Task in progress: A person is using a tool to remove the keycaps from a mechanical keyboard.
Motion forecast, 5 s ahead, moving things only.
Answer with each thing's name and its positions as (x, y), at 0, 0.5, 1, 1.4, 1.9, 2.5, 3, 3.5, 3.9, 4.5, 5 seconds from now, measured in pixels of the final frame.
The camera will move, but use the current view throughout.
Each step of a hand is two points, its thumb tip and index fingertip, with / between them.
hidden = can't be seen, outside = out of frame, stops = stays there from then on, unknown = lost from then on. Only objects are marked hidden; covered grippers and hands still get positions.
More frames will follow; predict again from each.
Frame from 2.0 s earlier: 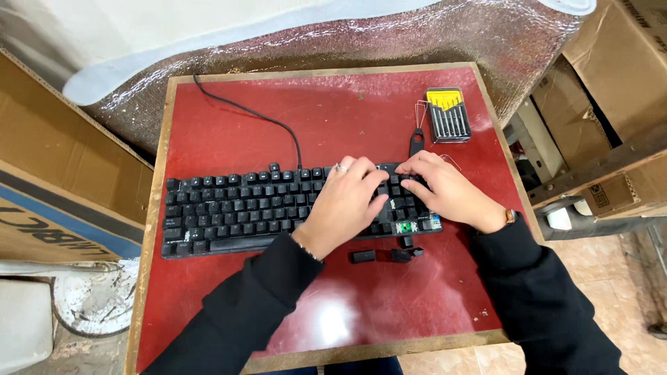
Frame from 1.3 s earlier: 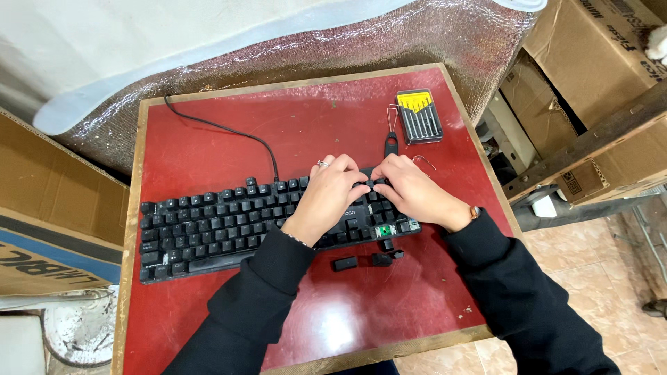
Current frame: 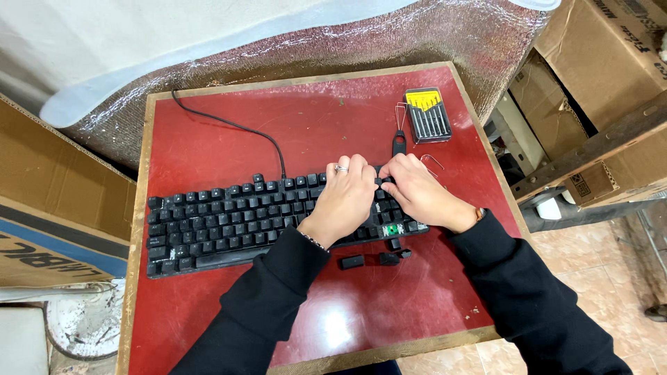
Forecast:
black square keycap: (377, 181) (378, 181) (378, 180) (377, 191) (373, 223) (369, 258) (375, 256) stops
left hand: (372, 185)/(366, 183) (372, 186)/(366, 183) (373, 185)/(369, 180) (375, 206)/(371, 198) (370, 262)/(366, 250) (370, 263)/(363, 250) (365, 189)/(366, 188) (384, 186)/(385, 175) (384, 185)/(382, 175) (384, 187)/(374, 182) (388, 186)/(377, 184)
right hand: (383, 186)/(386, 182) (383, 187)/(386, 182) (385, 186)/(386, 180) (409, 182)/(403, 175) (421, 175)/(417, 172) (465, 141)/(446, 145) (441, 154)/(430, 164) (418, 186)/(432, 196) (411, 210)/(417, 194) (405, 212)/(401, 182) (403, 209)/(397, 178)

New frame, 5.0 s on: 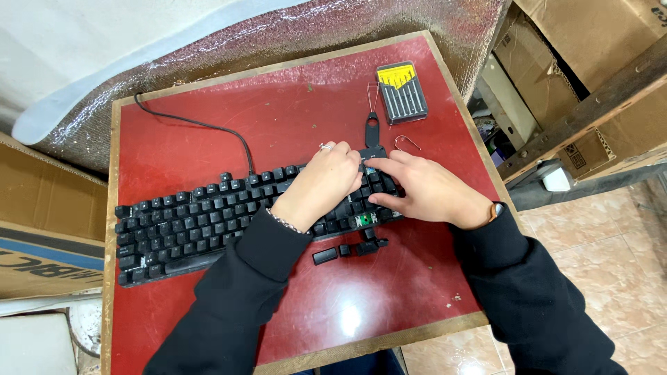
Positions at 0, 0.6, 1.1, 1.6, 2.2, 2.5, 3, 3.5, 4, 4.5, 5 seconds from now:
black square keycap: hidden hidden hidden hidden (364, 170) (365, 170) (356, 213) (347, 261) (346, 279) stops
left hand: (362, 173)/(351, 172) (359, 166)/(352, 165) (365, 173)/(353, 166) (366, 174)/(353, 169) (367, 174)/(355, 169) (366, 170)/(353, 165) (351, 235)/(335, 225) (353, 262)/(337, 247) (355, 202)/(358, 198) (353, 204)/(356, 201) (350, 199)/(351, 194)
right hand: (374, 197)/(368, 164) (372, 205)/(365, 167) (372, 204)/(367, 168) (371, 205)/(367, 164) (376, 187)/(363, 164) (379, 182)/(367, 161) (388, 168)/(377, 158) (386, 165)/(371, 158) (386, 166)/(373, 162) (381, 172)/(369, 166) (380, 176)/(369, 170)

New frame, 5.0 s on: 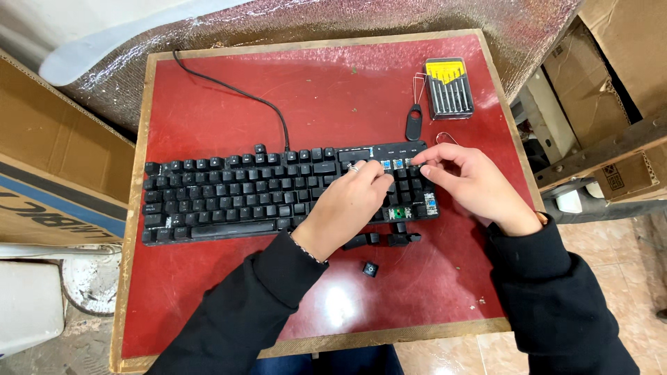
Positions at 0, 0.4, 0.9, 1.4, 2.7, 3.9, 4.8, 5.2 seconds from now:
black keycap with attached switch: (391, 187) (391, 187) (391, 188) (395, 182) (350, 259) stops
black square keycap: hidden hidden hidden hidden (388, 175) (392, 175) (333, 243) (334, 242)
left hand: (385, 190)/(386, 185) (385, 197)/(386, 189) (384, 193)/(380, 192) (389, 183)/(392, 185) (385, 182)/(383, 164) (393, 186)/(385, 171) (332, 253)/(324, 240) (356, 234)/(347, 216)
right hand: (423, 171)/(412, 163) (424, 167)/(414, 159) (424, 168)/(414, 160) (426, 168)/(416, 160) (426, 172)/(417, 165) stops

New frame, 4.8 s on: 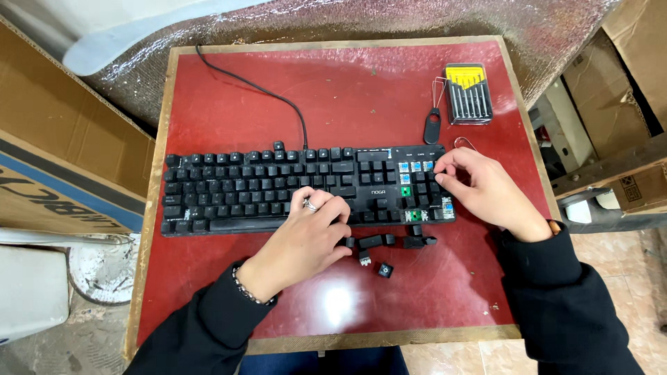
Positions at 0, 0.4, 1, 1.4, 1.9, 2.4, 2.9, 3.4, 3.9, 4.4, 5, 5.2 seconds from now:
left hand: (347, 251)/(340, 239) (372, 234)/(364, 216) (414, 182)/(413, 172) (411, 211)/(402, 197) (413, 210)/(406, 197) (416, 208)/(404, 198) (417, 208)/(405, 198) (409, 209)/(403, 200) stops
right hand: (440, 179)/(437, 175) (441, 178)/(437, 172) (446, 178)/(442, 174) (446, 179)/(443, 175) (445, 178)/(441, 175) (444, 179)/(441, 175) (445, 179)/(440, 176) (445, 178)/(441, 176) (442, 183)/(437, 176) (421, 213)/(416, 193) (418, 208)/(416, 200) (419, 208)/(417, 199)

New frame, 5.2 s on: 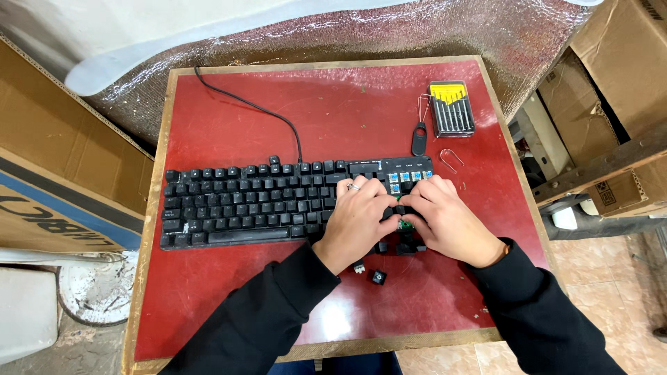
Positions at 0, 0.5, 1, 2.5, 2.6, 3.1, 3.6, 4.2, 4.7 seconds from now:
black square keycap: (399, 209) (402, 207) (384, 250) hidden hidden hidden hidden hidden hidden
left hand: (397, 216)/(393, 205) (400, 212)/(396, 202) (380, 251)/(379, 243) (418, 223)/(420, 217) (419, 224)/(420, 218) (420, 223)/(418, 219) (422, 223)/(416, 217) (422, 218)/(418, 216) (392, 222)/(388, 220)
right hand: (406, 216)/(403, 208) (409, 211)/(404, 201) (414, 215)/(410, 194) (432, 230)/(439, 219) (432, 230)/(435, 221) (429, 226)/(431, 219) (430, 228)/(432, 217) (432, 226)/(437, 222) (434, 219)/(436, 212)

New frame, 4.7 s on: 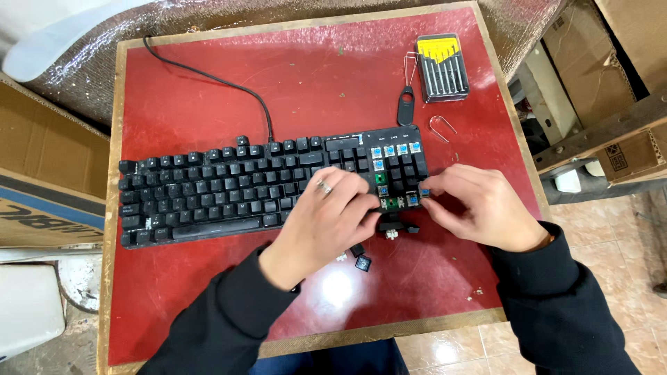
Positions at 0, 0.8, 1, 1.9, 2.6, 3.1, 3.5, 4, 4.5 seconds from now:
black keycap with attached switch: (412, 184) (412, 184) (413, 185) (419, 188) (374, 240) (379, 247) (384, 253) stops
left hand: (375, 206)/(370, 203) (392, 202)/(388, 199) (404, 192)/(406, 181) (413, 191)/(414, 187) (370, 238)/(371, 230) (366, 247)/(370, 243) (386, 201)/(383, 190) (393, 195)/(384, 185) (395, 195)/(387, 184)
right hand: (423, 199)/(425, 191) (432, 188)/(428, 188) (426, 188)/(425, 186) (423, 197)/(419, 184) (415, 204)/(413, 191) (416, 205)/(410, 193) (411, 196)/(409, 185) stops

